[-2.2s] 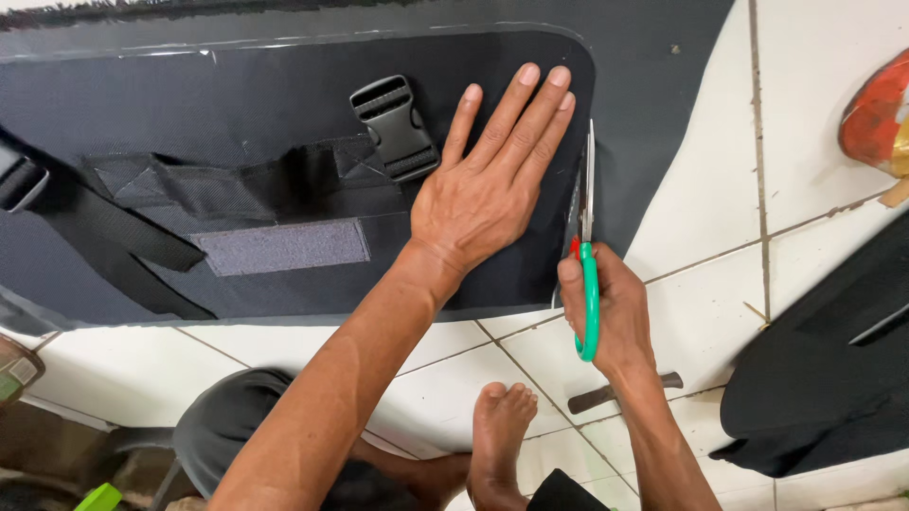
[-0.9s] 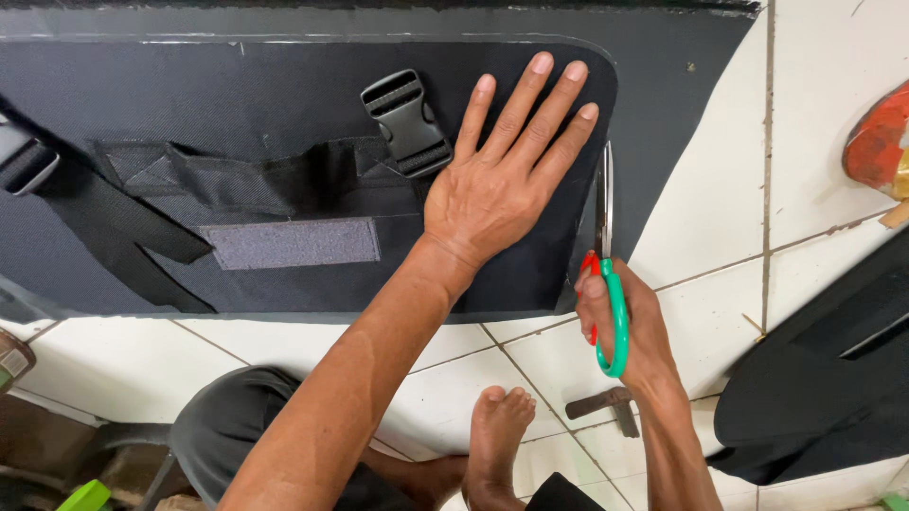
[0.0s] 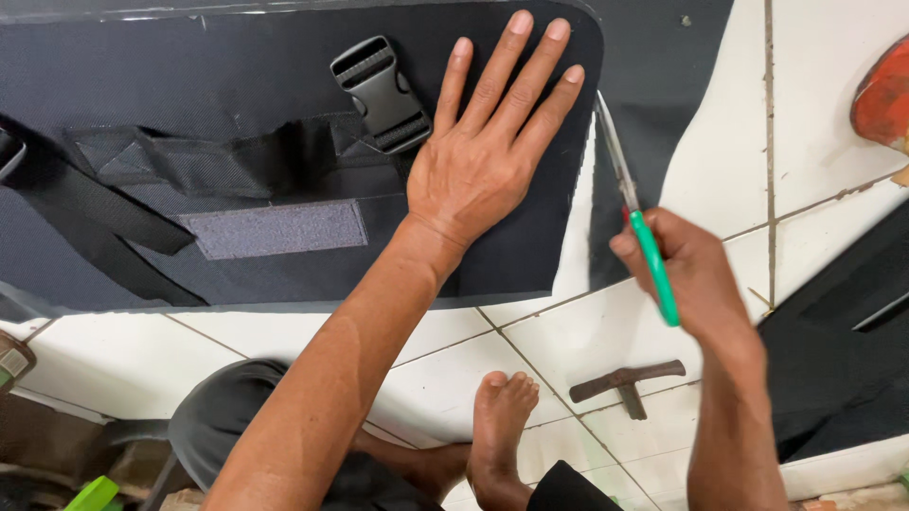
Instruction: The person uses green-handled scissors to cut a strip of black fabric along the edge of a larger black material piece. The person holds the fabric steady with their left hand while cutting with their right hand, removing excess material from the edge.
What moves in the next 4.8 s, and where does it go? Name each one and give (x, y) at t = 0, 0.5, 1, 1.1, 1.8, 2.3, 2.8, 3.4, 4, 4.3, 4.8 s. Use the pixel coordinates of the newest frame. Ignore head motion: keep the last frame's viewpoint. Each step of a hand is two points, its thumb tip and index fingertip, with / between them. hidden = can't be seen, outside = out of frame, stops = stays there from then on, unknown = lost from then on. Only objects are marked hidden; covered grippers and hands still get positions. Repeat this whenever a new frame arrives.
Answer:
scissors with green and red handles: (635, 213) (674, 299) (613, 337) (609, 343) (568, 359) (593, 361) (661, 436) (741, 226) (620, 290) (564, 346) (702, 432)
black fabric panel with buckles and velcro: (263, 185) (263, 185) (263, 185) (263, 185) (263, 185) (263, 185) (263, 185) (263, 185) (306, 177) (361, 179) (378, 189)
left hand: (542, 110)/(581, 75) (528, 127)/(567, 99) (559, 185)/(582, 179) (553, 254)/(570, 246) (281, 483)/(194, 506) (321, 509)/(261, 508) (374, 460)/(359, 413) (346, 397)/(296, 362) (321, 320)/(277, 293) (349, 338)/(283, 291) (236, 394)/(196, 376)
right hand: (619, 247)/(639, 266) (648, 324)/(657, 336) (586, 365)/(600, 364) (583, 371)/(595, 369) (562, 389)/(582, 379) (570, 390)/(582, 381) (614, 443)/(619, 452) (652, 270)/(675, 246) (569, 323)/(597, 327) (528, 370)/(544, 376) (665, 443)/(673, 441)

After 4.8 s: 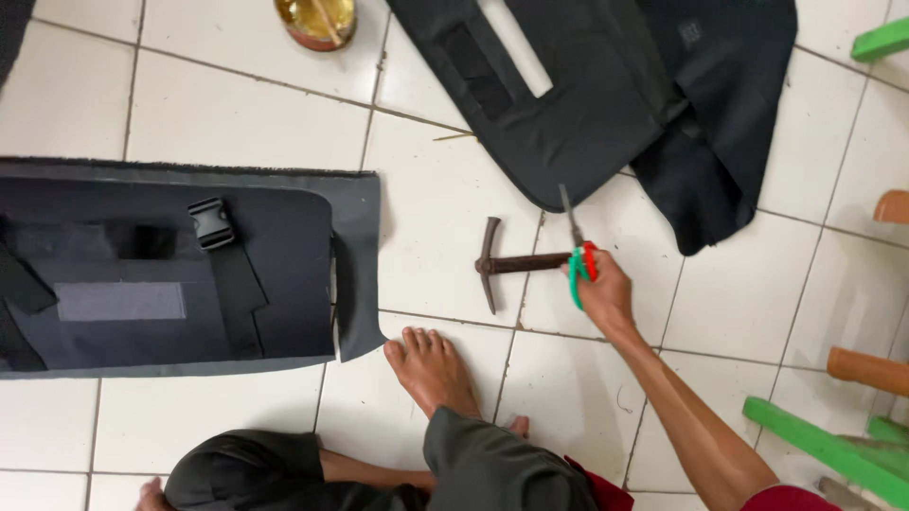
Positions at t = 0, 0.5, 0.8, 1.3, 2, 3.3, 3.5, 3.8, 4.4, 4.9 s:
scissors with green and red handles: (579, 246) (640, 291) stops
left hand: (157, 458)/(126, 462) (198, 442)/(173, 435) (217, 431)/(195, 422) (204, 432)/(188, 425) (246, 406)/(242, 391) (245, 403)/(245, 390) (246, 403)/(245, 390) (245, 405)/(243, 391) (244, 409)/(240, 395) (252, 406)/(243, 399)
right hand: (565, 278)/(579, 274) (635, 326)/(652, 306) (646, 326)/(650, 323) (634, 337)/(651, 321) (618, 341)/(641, 327) (623, 337)/(647, 323) (623, 336)/(647, 322) (624, 338)/(647, 328) (618, 336)/(647, 323) (608, 344)/(634, 333)

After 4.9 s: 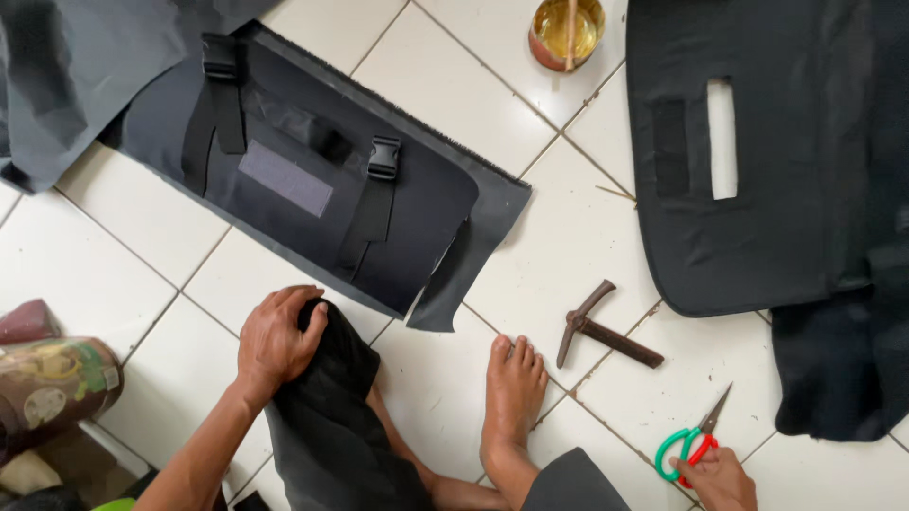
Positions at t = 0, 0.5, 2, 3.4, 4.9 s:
scissors with green and red handles: (704, 430) (692, 427) (668, 434) (470, 258) (455, 244)
left hand: (329, 314)/(322, 304) (322, 313)/(317, 304) (453, 248)/(451, 210) (450, 251)/(439, 192) (448, 235)/(437, 192)
right hand: (648, 456)/(679, 461) (577, 415)/(599, 416) (505, 372)/(507, 354) (484, 264)/(465, 300) (459, 257)/(432, 285)

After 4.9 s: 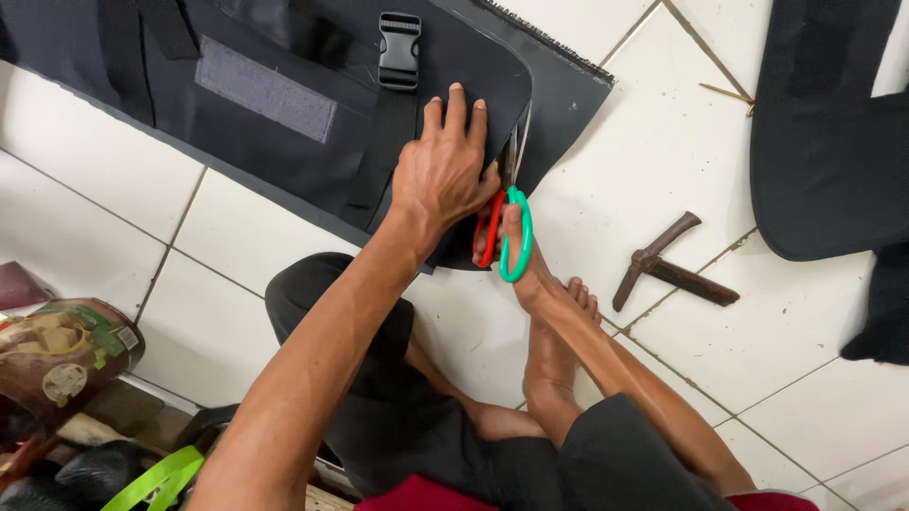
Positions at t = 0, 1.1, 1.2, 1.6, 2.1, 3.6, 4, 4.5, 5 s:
scissors with green and red handles: (510, 189) (495, 169) (495, 167) (495, 169) (497, 172) (533, 163) (545, 157) (559, 146) (569, 150)
black fabric panel with buckles and velcro: (281, 60) (279, 58) (278, 57) (277, 59) (277, 56) (282, 54) (283, 47) (282, 41) (291, 25)
left hand: (496, 171)/(479, 110) (493, 171)/(477, 108) (494, 170)/(478, 108) (493, 171)/(476, 109) (491, 170)/(477, 109) (488, 173)/(480, 113) (486, 176)/(480, 114) (484, 179)/(481, 116) (472, 187)/(478, 124)
right hand: (518, 211)/(479, 238) (493, 185)/(465, 219) (492, 185)/(462, 218) (491, 186)/(460, 230) (493, 186)/(475, 218) (534, 181)/(508, 208) (549, 174)/(530, 205) (564, 163)/(553, 201) (571, 163)/(570, 204)

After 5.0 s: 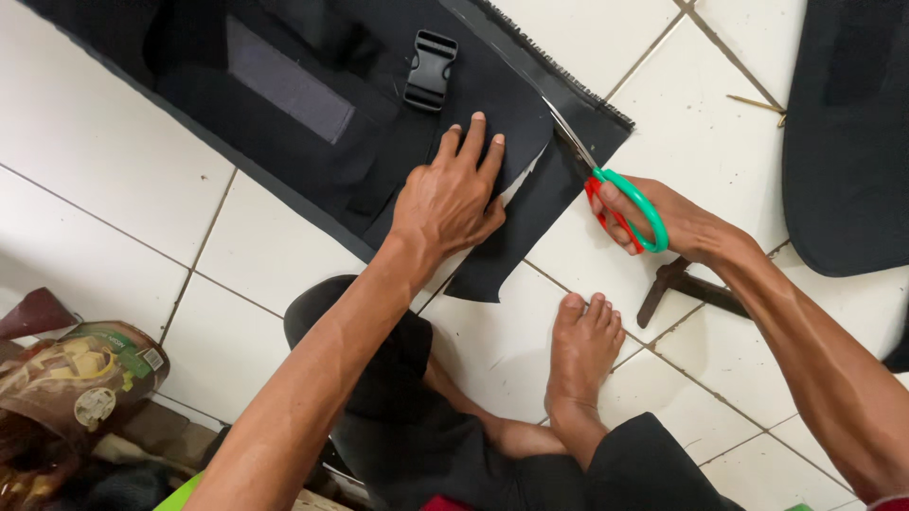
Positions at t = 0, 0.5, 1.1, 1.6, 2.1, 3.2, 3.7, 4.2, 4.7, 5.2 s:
scissors with green and red handles: (595, 172) (594, 181) (598, 176) (584, 179) (584, 173) (589, 176) (607, 193) (573, 186) (568, 182) (562, 175)
black fabric panel with buckles and velcro: (313, 57) (326, 53) (341, 47) (332, 63) (335, 62) (336, 64) (349, 75) stops
left hand: (495, 210)/(501, 147) (493, 213)/(504, 155) (472, 185)/(493, 161) (492, 213)/(516, 168) (485, 215)/(512, 167) (468, 195)/(484, 177) (472, 227)/(496, 188) (482, 235)/(499, 193) stops
right hand: (598, 186)/(596, 226) (597, 202)/(597, 237) (597, 199)/(606, 240) (581, 203)/(593, 237) (581, 199)/(595, 227) (589, 200)/(607, 234) (607, 213)/(611, 253) (573, 207)/(581, 250) (570, 205)/(577, 238) (562, 200)/(573, 231)

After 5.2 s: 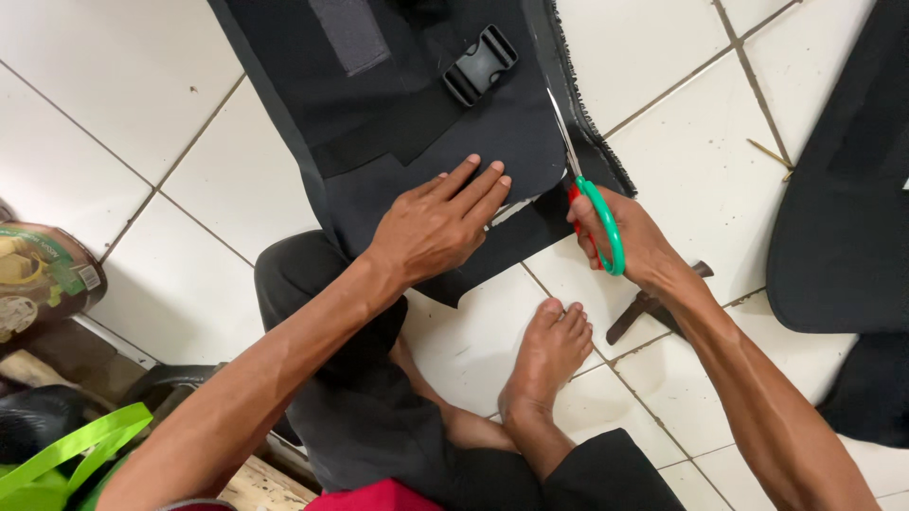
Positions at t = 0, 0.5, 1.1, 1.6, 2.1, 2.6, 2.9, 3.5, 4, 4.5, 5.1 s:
scissors with green and red handles: (578, 177) (579, 175) (582, 158) (577, 156) (575, 155) (572, 139) (573, 128) (574, 124) (571, 132) (576, 143) (578, 208)
black fabric panel with buckles and velcro: (389, 17) (399, 15) (418, 17) (416, 20) (414, 22) (413, 15) (412, 14) (419, 19) (427, 21) (430, 12) outside
left hand: (482, 225)/(512, 186) (479, 232)/(511, 194) (477, 241)/(514, 211) (464, 249)/(507, 225) (452, 255)/(497, 237) (448, 258)/(493, 243) (448, 262)/(494, 248) (444, 270)/(492, 257) (521, 120)/(544, 98) (525, 42)/(539, 11) (515, 6)/(520, 12)
right hand: (573, 202)/(574, 236) (571, 201)/(574, 237) (579, 184)/(573, 226) (580, 180)/(571, 232) (571, 176)/(566, 220) (571, 165)/(568, 206) (574, 155)/(573, 190) (562, 158)/(564, 183) (538, 190)/(568, 185) (589, 164)/(560, 195) (586, 228)/(561, 247)

